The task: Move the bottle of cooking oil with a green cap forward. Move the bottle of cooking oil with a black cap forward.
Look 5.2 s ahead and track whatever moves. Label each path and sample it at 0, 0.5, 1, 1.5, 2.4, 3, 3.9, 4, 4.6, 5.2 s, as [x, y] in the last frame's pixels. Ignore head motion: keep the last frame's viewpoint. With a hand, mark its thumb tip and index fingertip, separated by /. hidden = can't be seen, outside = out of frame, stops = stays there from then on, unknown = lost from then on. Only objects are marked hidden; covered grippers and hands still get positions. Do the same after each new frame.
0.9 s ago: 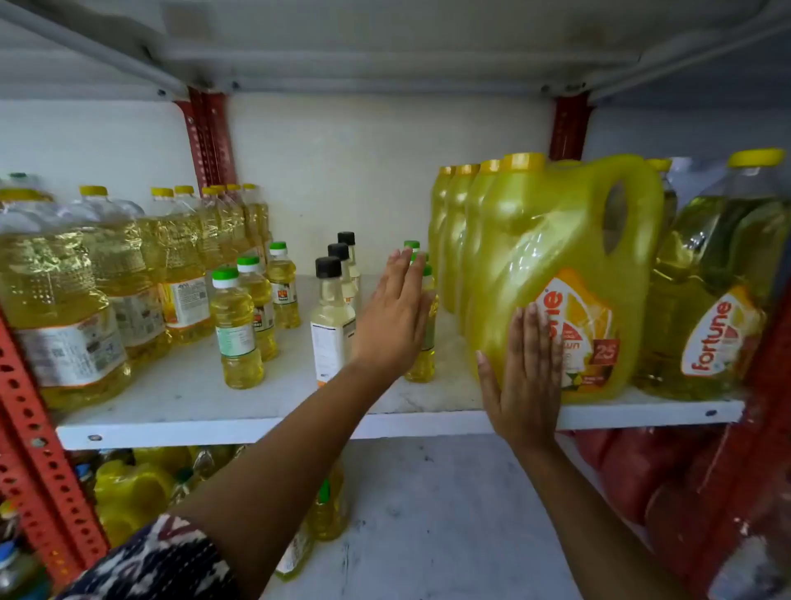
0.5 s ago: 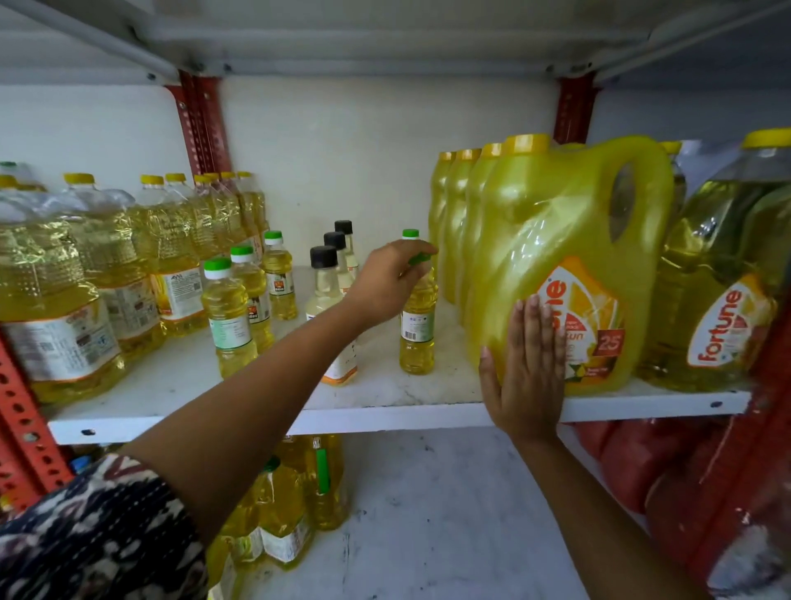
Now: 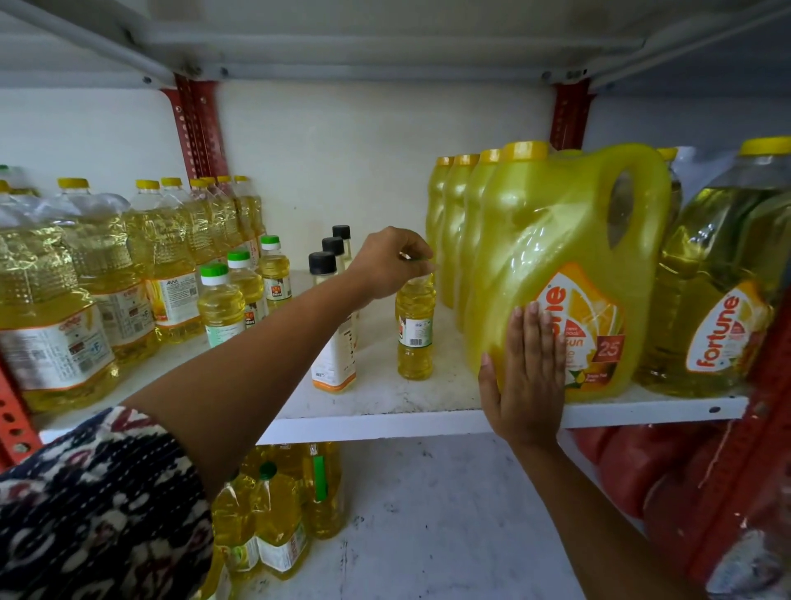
small oil bottle with green cap: [415, 323] [419, 326] [420, 326] [423, 336] [424, 347] stops
small oil bottle with black cap: [331, 327] [331, 327] [331, 327] [331, 327] [331, 327] [327, 326] [320, 327] [320, 327] [314, 342] [316, 340]
left hand: [433, 266]/[430, 256] [434, 275]/[435, 251] [444, 284]/[431, 256] [441, 292]/[434, 262] [444, 299]/[437, 266] [329, 250]/[339, 238] [340, 271]/[322, 246] [338, 278]/[325, 252] [332, 290]/[323, 260] [332, 283]/[316, 252]

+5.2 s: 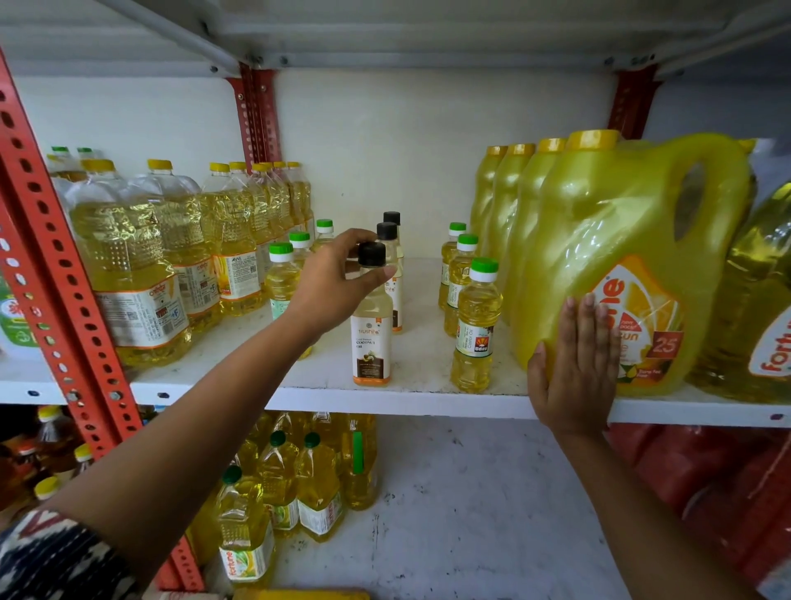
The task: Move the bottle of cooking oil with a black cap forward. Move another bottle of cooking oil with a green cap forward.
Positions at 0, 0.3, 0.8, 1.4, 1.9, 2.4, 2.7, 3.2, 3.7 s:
small oil bottle with green cap: [283, 301] [283, 301] [282, 306] [278, 306] [277, 308] [264, 323] stops
left hand: [394, 264]/[378, 234] [324, 218]/[319, 207] [307, 246]/[272, 223] [294, 243]/[265, 228] [294, 259]/[275, 249] [282, 265]/[254, 251] [288, 273]/[262, 266] [285, 354]/[254, 335] [288, 355]/[256, 338]
right hand: [548, 341]/[583, 299] [549, 341]/[584, 299] [549, 342]/[583, 299] [548, 342]/[583, 299] [549, 342]/[583, 301] [548, 343]/[583, 300] [542, 340]/[583, 299] [451, 360]/[501, 319] [452, 366]/[495, 329]

